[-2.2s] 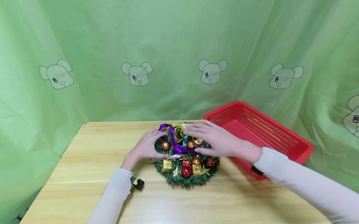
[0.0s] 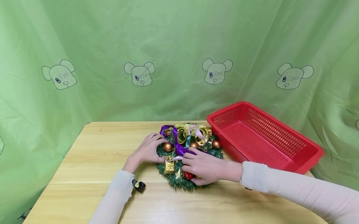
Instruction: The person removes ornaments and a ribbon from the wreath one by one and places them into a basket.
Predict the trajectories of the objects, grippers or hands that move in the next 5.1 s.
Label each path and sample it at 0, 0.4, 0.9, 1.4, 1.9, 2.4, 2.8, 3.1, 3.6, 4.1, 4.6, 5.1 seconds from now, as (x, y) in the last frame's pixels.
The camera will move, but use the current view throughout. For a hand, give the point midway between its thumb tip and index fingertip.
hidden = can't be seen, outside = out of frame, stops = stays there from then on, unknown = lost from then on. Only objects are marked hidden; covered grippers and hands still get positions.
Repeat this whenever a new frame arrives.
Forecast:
shiny red ball ornament: (189, 175) (187, 174) (188, 165) (193, 148) (208, 129) (224, 118) (248, 107) (261, 102) (256, 103) (247, 111) (245, 121) (241, 128)
right hand: (198, 174) (195, 173) (196, 164) (200, 148) (215, 129) (233, 118) (254, 108) (268, 103) (262, 104) (253, 112) (251, 121) (247, 126)

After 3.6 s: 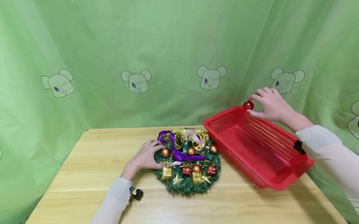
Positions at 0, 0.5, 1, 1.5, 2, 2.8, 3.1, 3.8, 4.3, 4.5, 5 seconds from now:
shiny red ball ornament: (248, 106) (239, 113) (239, 123) (236, 131) (232, 133) (226, 133) stops
right hand: (256, 107) (248, 115) (247, 124) (244, 130) (242, 132) (247, 132) (248, 131) (246, 128) (235, 122) (225, 126) (207, 146)

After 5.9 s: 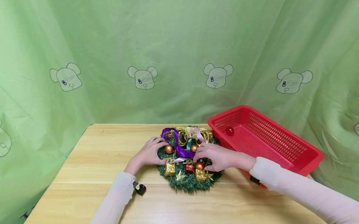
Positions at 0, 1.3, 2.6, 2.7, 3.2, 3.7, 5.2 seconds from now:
copper ball ornament: (200, 166) (200, 166) (205, 153) (207, 151) (212, 140) (221, 126) (246, 112)
right hand: (208, 164) (208, 166) (213, 154) (214, 151) (220, 141) (229, 127) (253, 114)

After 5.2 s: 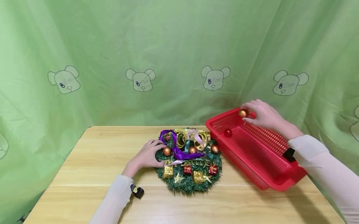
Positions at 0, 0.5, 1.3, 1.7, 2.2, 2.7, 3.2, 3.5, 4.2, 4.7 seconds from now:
copper ball ornament: (243, 113) (241, 122) (238, 133) (236, 136) (236, 137) (240, 139) stops
right hand: (250, 115) (247, 124) (245, 134) (244, 136) (244, 137) (244, 137) (244, 136) (242, 133) (228, 119) (207, 124)

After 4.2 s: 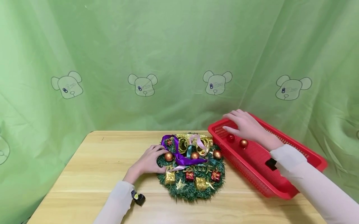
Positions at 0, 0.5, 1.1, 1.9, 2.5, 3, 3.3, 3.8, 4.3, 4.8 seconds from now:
right hand: (231, 123) (209, 128) (194, 136) (178, 150) (176, 156) (175, 157) (176, 156) (177, 157) (176, 158) (173, 158)

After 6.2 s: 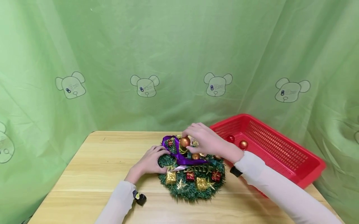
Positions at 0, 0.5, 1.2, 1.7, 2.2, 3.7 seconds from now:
copper ball ornament: (185, 142) (199, 132) (217, 129) (224, 125) (228, 124) (241, 133)
right hand: (194, 142) (208, 133) (227, 129) (233, 127) (237, 124) (249, 135)

